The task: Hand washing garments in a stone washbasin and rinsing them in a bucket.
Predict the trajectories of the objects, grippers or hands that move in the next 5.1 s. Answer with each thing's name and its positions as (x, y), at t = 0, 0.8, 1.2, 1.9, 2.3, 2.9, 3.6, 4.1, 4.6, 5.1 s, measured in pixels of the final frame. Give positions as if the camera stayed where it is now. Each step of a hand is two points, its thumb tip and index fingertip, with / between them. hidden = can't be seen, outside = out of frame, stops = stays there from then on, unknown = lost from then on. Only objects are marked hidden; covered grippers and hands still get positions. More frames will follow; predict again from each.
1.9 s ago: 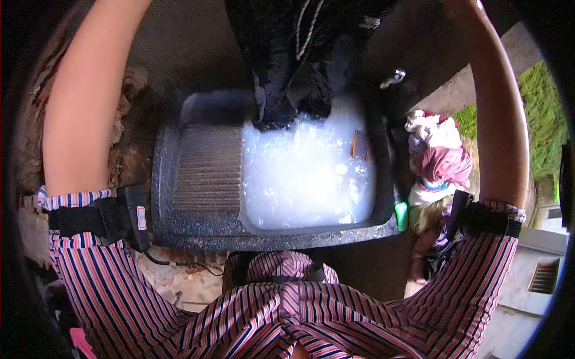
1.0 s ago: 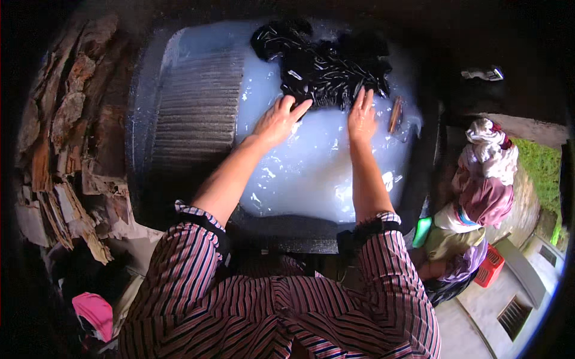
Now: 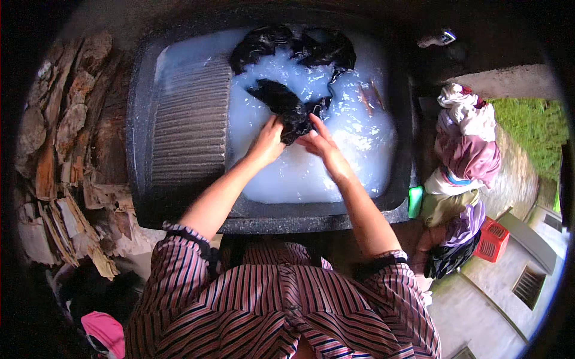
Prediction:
black drawstring garment: (292, 76) (259, 62) (197, 41) (284, 102) (283, 77) (189, 132) (195, 109) (195, 130) (203, 106) (225, 91)
right hand: (311, 133)/(313, 116) (305, 138)/(320, 74) (232, 105)/(239, 70) (298, 72)/(303, 70) (296, 16)/(299, 17) (205, 207)/(202, 186) (245, 130)/(245, 112) (206, 149)/(201, 133) (204, 80)/(215, 80) (272, 51)/(259, 54)

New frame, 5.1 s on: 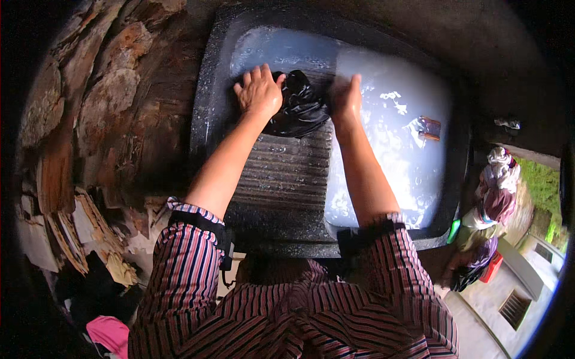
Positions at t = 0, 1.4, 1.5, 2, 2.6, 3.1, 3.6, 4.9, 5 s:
black drawstring garment: (295, 105) (274, 122) (267, 136) (281, 181) (273, 147) (342, 188) (508, 262) (470, 223) (466, 219)
left hand: (284, 76)/(264, 67) (268, 93)/(251, 85) (274, 129)/(259, 114) (293, 193)/(277, 177) (282, 141)/(274, 132) (253, 161)/(257, 152) (383, 213)/(379, 210) (357, 215)/(354, 214) (360, 214)/(356, 213)
right hand: (354, 75)/(332, 72) (273, 108)/(280, 86) (278, 156)/(281, 109) (286, 187)/(280, 162) (268, 166)/(283, 135) (367, 187)/(343, 172) (516, 281)/(515, 263) (472, 234)/(479, 217) (469, 229)/(475, 212)

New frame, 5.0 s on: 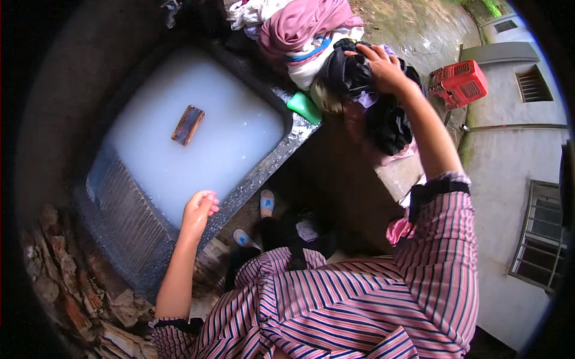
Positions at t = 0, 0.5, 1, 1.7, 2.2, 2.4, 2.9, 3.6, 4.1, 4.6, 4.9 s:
lavender garment: (306, 229) (306, 229) (306, 229) (301, 227) (298, 227) (307, 231) (306, 244) (308, 256) (320, 253) (333, 259) (337, 268)
left hand: (210, 196)/(215, 195) (233, 223)/(237, 221) (282, 257)/(284, 258) (304, 240)/(308, 236) (297, 239)/(301, 236) (293, 234)/(292, 229) (282, 233)/(283, 233) (290, 248)/(294, 240) (293, 251)/(301, 245) (300, 239)/(303, 233) (301, 240)/(304, 235)
right hand: (371, 75)/(347, 55) (377, 163)/(378, 144) (318, 246)/(318, 241) (308, 230)/(312, 219) (306, 237)/(307, 229) (311, 241)/(315, 232) (284, 250)/(294, 245) (300, 248)/(291, 248) (298, 246)/(294, 243) (299, 239)/(302, 238) (299, 246)/(298, 240)

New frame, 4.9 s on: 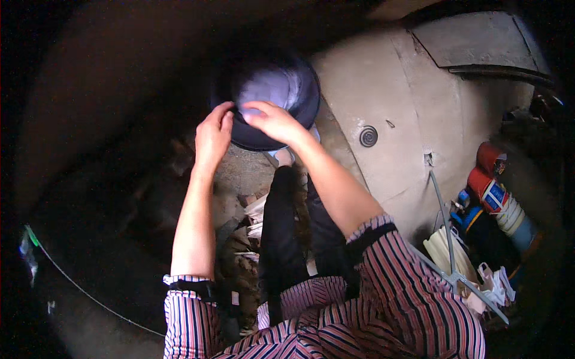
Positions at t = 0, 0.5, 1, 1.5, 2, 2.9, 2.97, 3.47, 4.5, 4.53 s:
left hand: (232, 117)/(230, 105) (255, 133)/(253, 126) (308, 162)/(309, 155) (288, 171)/(290, 160) (285, 175)/(286, 167) (297, 179)/(297, 173) (297, 178)/(297, 172) (294, 176)/(295, 170) (291, 171)/(292, 166) (291, 171)/(293, 167)
right hand: (243, 123)/(238, 116) (353, 153)/(351, 147) (318, 160)/(316, 156) (329, 200)/(331, 200) (346, 173)/(357, 176) (346, 150)/(355, 157) (346, 149)/(354, 156) (344, 149)/(351, 156) (341, 149)/(346, 157) (341, 149)/(346, 157)

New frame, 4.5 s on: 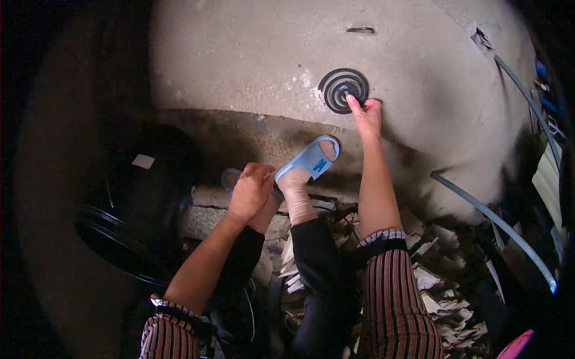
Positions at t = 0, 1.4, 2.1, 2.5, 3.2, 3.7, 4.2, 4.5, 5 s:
lavender garment: (148, 209) (148, 209) (148, 209) (148, 209) (186, 166) (154, 287) outside outside (140, 333)
left hand: (268, 176)/(270, 169) (248, 244)/(250, 233) (146, 279)/(146, 268) (147, 284)/(148, 276) (166, 300)/(165, 295) (171, 313)/(174, 302) (141, 342)/(137, 315) (126, 344)/(112, 321) (137, 343)/(146, 326)
right hand: (345, 98)/(365, 103) (307, 201)/(321, 185) (165, 288)/(167, 272) (171, 246)/(164, 225) (199, 192)/(186, 181) (179, 300)/(163, 287) outside outside (122, 305)/(103, 293)

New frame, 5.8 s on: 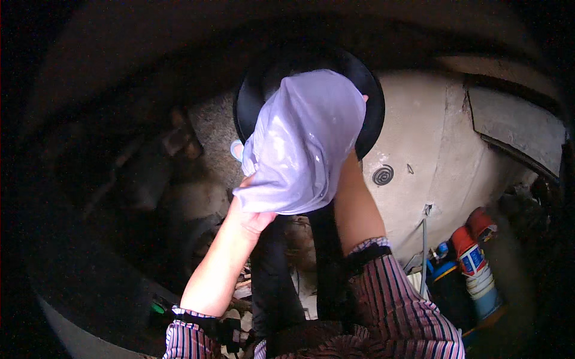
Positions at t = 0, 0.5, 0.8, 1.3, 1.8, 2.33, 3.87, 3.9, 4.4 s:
lavender garment: (304, 144) (339, 157) (333, 140) (353, 141) (259, 132) (136, 183) (170, 194) stops
left hand: (262, 174)/(277, 158) (306, 177)/(304, 156) (299, 174)/(300, 144) (318, 165)/(335, 148) (213, 204)/(209, 203) (129, 225)/(117, 232) (153, 300)/(143, 302) (153, 300)/(143, 302) (176, 242)/(170, 242)
right hand: (356, 94)/(333, 84) (339, 102)/(333, 96) (318, 98)/(332, 86) (351, 109)/(337, 101) (297, 59)/(268, 33) (136, 153)/(123, 147) unknown

